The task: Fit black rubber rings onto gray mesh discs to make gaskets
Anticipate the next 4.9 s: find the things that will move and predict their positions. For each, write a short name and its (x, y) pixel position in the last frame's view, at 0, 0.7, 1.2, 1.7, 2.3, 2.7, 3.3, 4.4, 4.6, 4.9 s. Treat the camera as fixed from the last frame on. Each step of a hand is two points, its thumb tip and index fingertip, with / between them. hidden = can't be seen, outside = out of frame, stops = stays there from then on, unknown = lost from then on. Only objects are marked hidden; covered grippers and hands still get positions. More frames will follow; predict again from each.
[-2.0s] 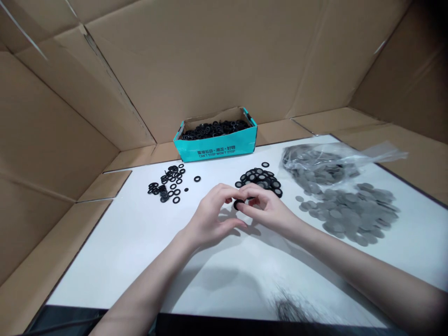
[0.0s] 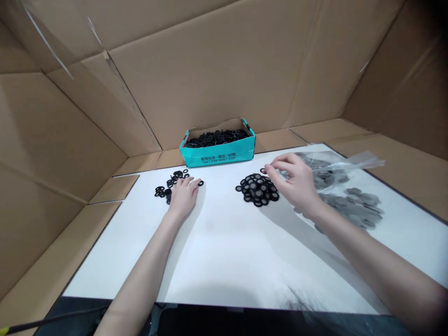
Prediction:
black rubber ring: (200, 183) (201, 182) (200, 182) (200, 184) (201, 183) (201, 183) (210, 184) (222, 198) stops
gray mesh disc: hidden hidden hidden hidden hidden hidden (297, 180) (241, 197) (231, 199) (230, 201)
left hand: (195, 188)/(200, 182) (196, 190)/(201, 192) (197, 191)/(201, 192) (198, 191)/(201, 193) (198, 192)/(203, 193) (199, 192)/(203, 193) (211, 188)/(214, 186) (226, 203)/(220, 192) (228, 205)/(222, 195) (231, 208)/(224, 199)
right hand: (267, 166)/(264, 176) (319, 193)/(316, 193) (304, 188)/(307, 192) (318, 186)/(320, 191) (321, 185)/(333, 195) (318, 184)/(326, 192) (296, 180)/(298, 181) (243, 195)/(245, 202) (233, 197)/(236, 204) (233, 199)/(233, 205)

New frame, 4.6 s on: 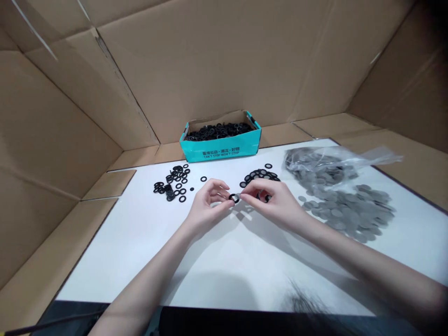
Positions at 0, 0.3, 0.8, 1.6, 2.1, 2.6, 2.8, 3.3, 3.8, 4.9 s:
black rubber ring: (234, 199) (236, 200) (237, 206) (239, 208) (239, 210) (239, 209) (239, 209) (238, 202) (239, 206) (238, 208)
gray mesh disc: (238, 196) (237, 198) (238, 203) (239, 207) hidden hidden hidden (239, 200) (240, 204) hidden
left hand: (235, 203)/(228, 191) (239, 205)/(231, 195) (239, 202)/(233, 195) (233, 210)/(239, 208) (234, 211)/(239, 210) (237, 211)/(238, 209) (235, 211)/(239, 209) (239, 204)/(238, 196) (241, 207)/(242, 199) (239, 213)/(240, 205)
right hand: (241, 193)/(244, 201) (240, 196)/(240, 202) (241, 205)/(241, 210) (244, 207)/(248, 212) (244, 208)/(248, 213) (245, 207)/(250, 213) (244, 208)/(249, 214) (243, 203)/(247, 209) (244, 206)/(245, 210) (243, 208)/(244, 212)

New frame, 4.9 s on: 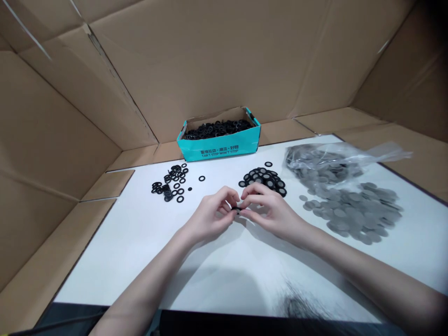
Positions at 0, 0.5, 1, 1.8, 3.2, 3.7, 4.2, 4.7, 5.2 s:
left hand: (236, 214)/(237, 206) (238, 212)/(235, 208) (238, 212)/(238, 203) (238, 212)/(237, 207) (245, 216)/(248, 204) (247, 218)/(248, 206) (236, 211)/(257, 206) (199, 187)/(205, 177) (201, 188)/(203, 185)
right hand: (242, 209)/(242, 213) (243, 209)/(248, 216) (242, 207)/(241, 209) (241, 209)/(242, 212) (236, 209)/(241, 214) (237, 210)/(240, 215) (240, 209)/(246, 214) (264, 179)/(260, 178) (268, 174)/(264, 173)

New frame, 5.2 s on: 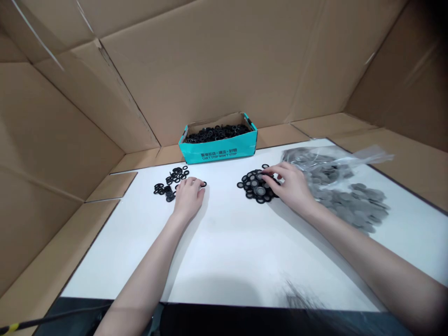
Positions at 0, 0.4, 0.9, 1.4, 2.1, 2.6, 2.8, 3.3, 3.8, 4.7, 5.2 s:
black rubber ring: (203, 184) (203, 188) (205, 190) (204, 190) (232, 200) (234, 197) (236, 200) (233, 201) (233, 203) stops
left hand: (202, 189)/(204, 186) (202, 190)/(204, 189) (201, 192)/(209, 191) (201, 192)/(208, 191) (236, 209)/(233, 197) (240, 209)/(233, 195) (239, 208)/(236, 195) (235, 203)/(232, 195) (232, 208)/(232, 204) (235, 206)/(238, 203) (233, 210)/(237, 209)
right hand: (265, 175)/(261, 174) (271, 168)/(268, 172) (320, 190)/(317, 189) (323, 192)/(323, 194) (237, 194)/(234, 195) (237, 198)/(236, 198) (239, 199)/(241, 208) (238, 207)/(240, 209) (240, 207)/(245, 212) (240, 206)/(242, 209) (240, 206)/(246, 212)

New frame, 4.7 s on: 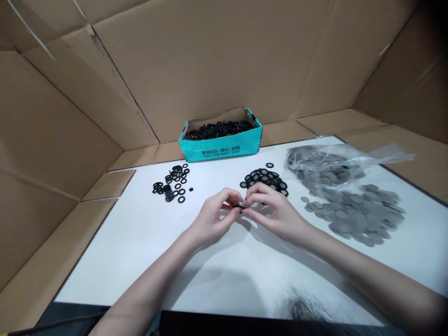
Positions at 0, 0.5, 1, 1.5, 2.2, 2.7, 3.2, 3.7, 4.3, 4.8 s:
left hand: (239, 209)/(242, 205) (237, 213)/(241, 212) (239, 211)/(240, 206) (242, 210)/(240, 208) (235, 212)/(238, 210) (240, 211)/(240, 209) (235, 213)/(242, 215) (239, 211)/(240, 208) (242, 215)/(245, 203) (250, 217)/(246, 204)

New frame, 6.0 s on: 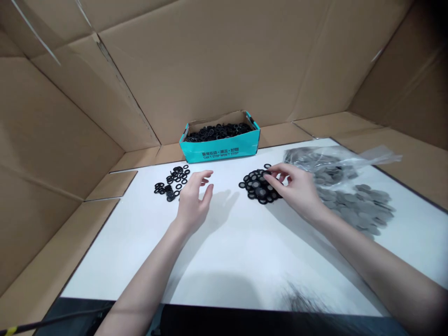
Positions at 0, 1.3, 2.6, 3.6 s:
left hand: (211, 185)/(214, 175) (180, 185)/(185, 178) (179, 184)/(185, 176) (197, 182)/(198, 180)
right hand: (266, 175)/(266, 174) (278, 174)/(268, 174) (319, 187)/(318, 187) (325, 177)/(333, 184)

